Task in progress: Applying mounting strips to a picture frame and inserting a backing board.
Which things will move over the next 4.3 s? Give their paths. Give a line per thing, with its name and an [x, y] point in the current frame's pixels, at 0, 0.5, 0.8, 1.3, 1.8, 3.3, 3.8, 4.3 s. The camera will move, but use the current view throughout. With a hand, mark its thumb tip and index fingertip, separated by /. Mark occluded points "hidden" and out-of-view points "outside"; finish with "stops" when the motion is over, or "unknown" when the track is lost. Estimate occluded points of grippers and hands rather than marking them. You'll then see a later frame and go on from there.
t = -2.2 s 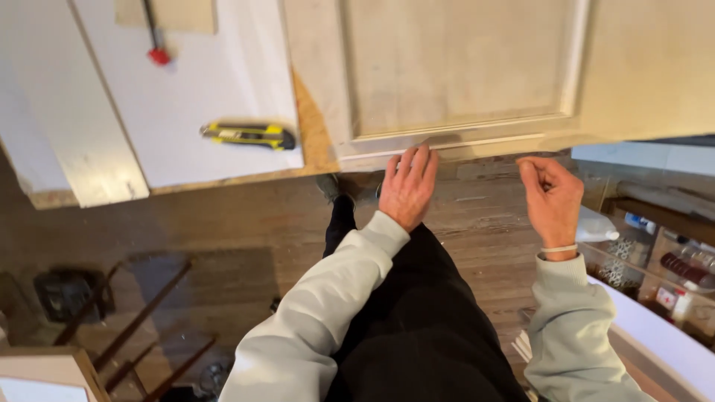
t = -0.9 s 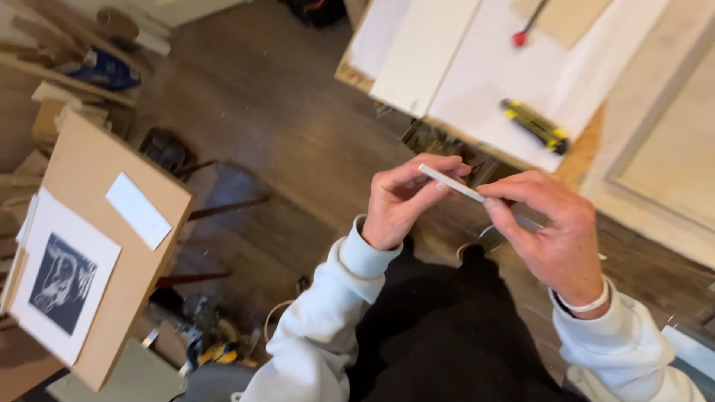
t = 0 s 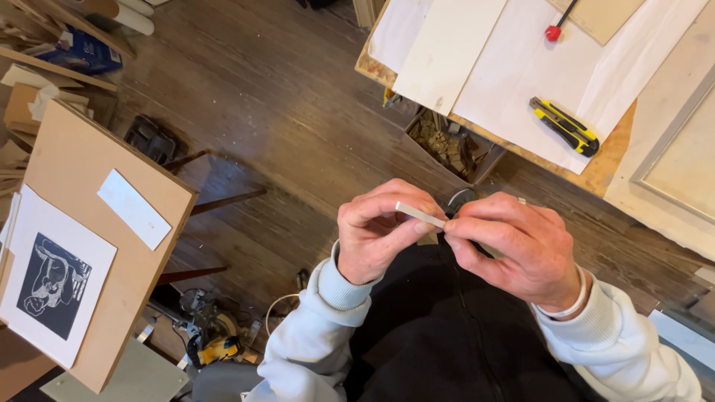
thin white mounting strip: [433, 220] [437, 222] [426, 215] [397, 205] [398, 210] [394, 191] [383, 183] [341, 211]
left hand: [428, 222]/[430, 211] [429, 223]/[432, 210] [423, 218]/[424, 206] [364, 201]/[364, 191] [358, 203]/[356, 198] [430, 223]/[435, 202] [424, 219]/[427, 200] [356, 221]/[356, 211]
right hand: [448, 231]/[453, 223] [448, 235]/[459, 227] [441, 233]/[445, 218] [466, 186]/[468, 180] [507, 190]/[506, 179] [452, 237]/[454, 225] [444, 234]/[448, 220] [460, 170]/[458, 169]

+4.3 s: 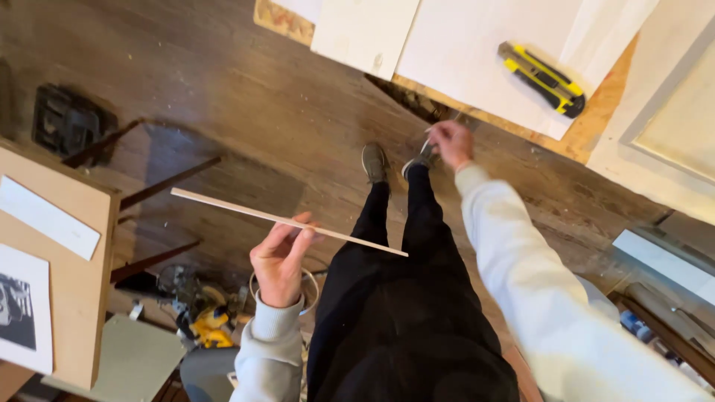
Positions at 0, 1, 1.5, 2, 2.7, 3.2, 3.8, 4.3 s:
thin white mounting strip: [290, 222] [270, 229] [240, 205] [237, 201] [233, 182] [225, 211] [240, 238] [204, 289]
left hand: [309, 231]/[309, 219] [335, 257]/[331, 222] [381, 281]/[388, 261] [381, 286]/[389, 262] [372, 272]/[378, 246] [322, 240]/[320, 220] [338, 251]/[338, 243] [364, 342]/[368, 320]
right hand: [432, 132]/[430, 130] [405, 288]/[408, 278] [404, 302]/[409, 296] [405, 300]/[410, 297] [399, 290]/[398, 281] [418, 143]/[416, 142] [406, 195]/[395, 196] [430, 329]/[416, 320]

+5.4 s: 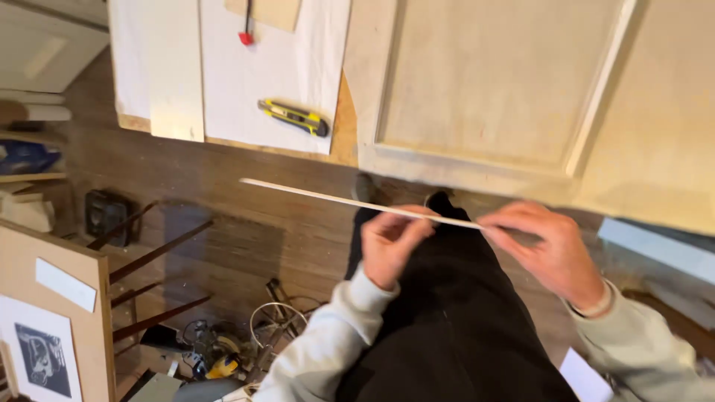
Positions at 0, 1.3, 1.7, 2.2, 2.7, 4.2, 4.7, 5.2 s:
thin white mounting strip: [364, 204] [463, 138] [462, 139] [463, 143] [462, 138] [454, 143] stops
left hand: [423, 220]/[424, 208] [410, 167]/[405, 131] [407, 166]/[404, 131] [440, 153]/[458, 133] [454, 147]/[470, 137] [450, 151]/[462, 147] stops
right hand: [488, 226]/[484, 214] [561, 146]/[557, 140] [556, 148]/[553, 142] [538, 149]/[537, 142] [534, 159]/[531, 145] [535, 161]/[545, 148] [534, 163]/[540, 157] [534, 162]/[537, 156]

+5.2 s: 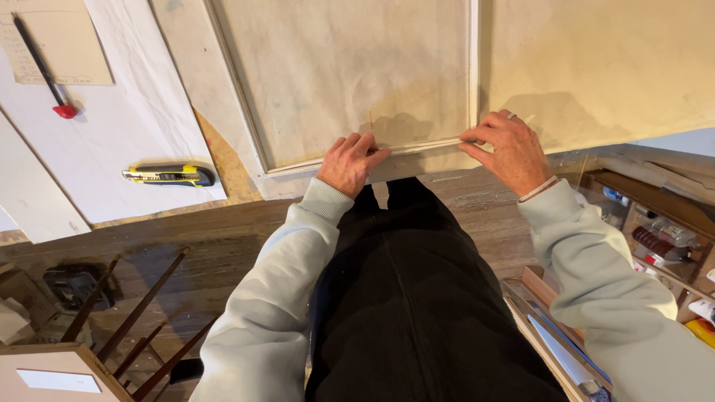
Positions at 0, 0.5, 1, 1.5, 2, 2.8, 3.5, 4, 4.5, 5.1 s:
thin white mounting strip: [374, 154] [375, 154] [373, 155] [371, 157] [374, 162] [379, 173] [377, 173] [382, 171] [378, 165] [383, 157]
left hand: [369, 162]/[387, 152] [362, 166]/[377, 156] [331, 173]/[343, 157] [323, 175]/[328, 163] [293, 181]/[288, 174] [294, 184]/[268, 170] [289, 187]/[277, 181] [290, 186]/[277, 180] [289, 182]/[279, 176] [292, 179]/[282, 173]
right hand: [462, 147]/[464, 140] [463, 148]/[466, 139] [466, 148]/[474, 131] [464, 151]/[470, 144] [445, 163]/[450, 153] [318, 186]/[311, 177] [297, 189]/[289, 181] [298, 185]/[294, 179] [368, 175]/[365, 167] [482, 150]/[479, 141]

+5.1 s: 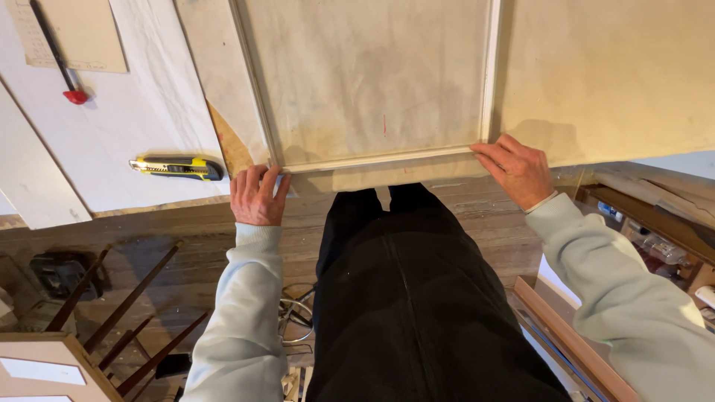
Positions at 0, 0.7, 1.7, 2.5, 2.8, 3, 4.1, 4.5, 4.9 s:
thin white mounting strip: [380, 159] [376, 160] [372, 155] [372, 160] [371, 161] [380, 158] [369, 148] stops
left hand: [288, 177]/[278, 170] [284, 177]/[275, 170] [446, 158]/[455, 130] [451, 157]/[458, 136] [443, 168]/[450, 145] [378, 181]/[382, 162] [298, 278]/[325, 261] [267, 125]/[295, 97] [401, 94]/[418, 79]
right hand: [478, 156]/[474, 147] [477, 156]/[475, 148] [478, 149]/[497, 125] [479, 149]/[479, 136] [478, 154]/[476, 142] [465, 162]/[464, 148] [509, 254]/[480, 251] [704, 145]/[655, 134] outside

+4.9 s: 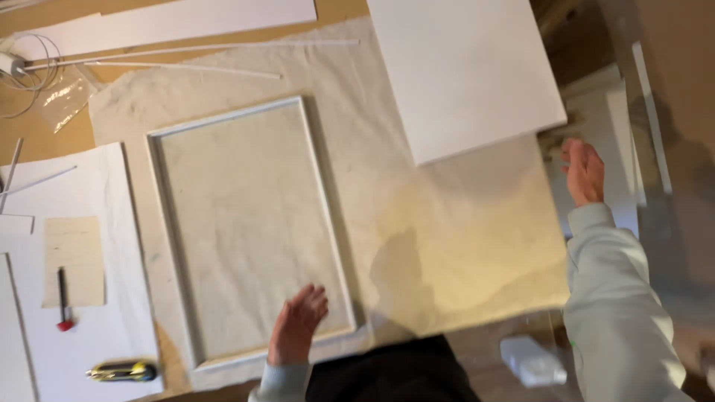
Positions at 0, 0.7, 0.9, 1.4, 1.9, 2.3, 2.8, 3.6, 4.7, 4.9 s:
white backing board: [467, 65] [480, 46] [498, 51] [517, 151] [279, 239] [263, 245] [260, 239] [261, 235] [269, 243] [264, 251]
left hand: [291, 305]/[310, 287] [358, 292]/[366, 281] [373, 272]/[376, 260] [363, 341]/[352, 267] [247, 339]/[228, 310] [244, 326]/[214, 308] [240, 322]/[211, 305] [237, 320]/[215, 303] [236, 317]/[219, 305] [227, 324]/[212, 309]
right hand: [578, 141]/[567, 143] [568, 54]/[568, 71] [592, 80]/[587, 87] [534, 200]/[515, 193] [413, 268]/[416, 256] [370, 271]/[377, 258] [364, 270]/[371, 256] [357, 273]/[367, 256] stops

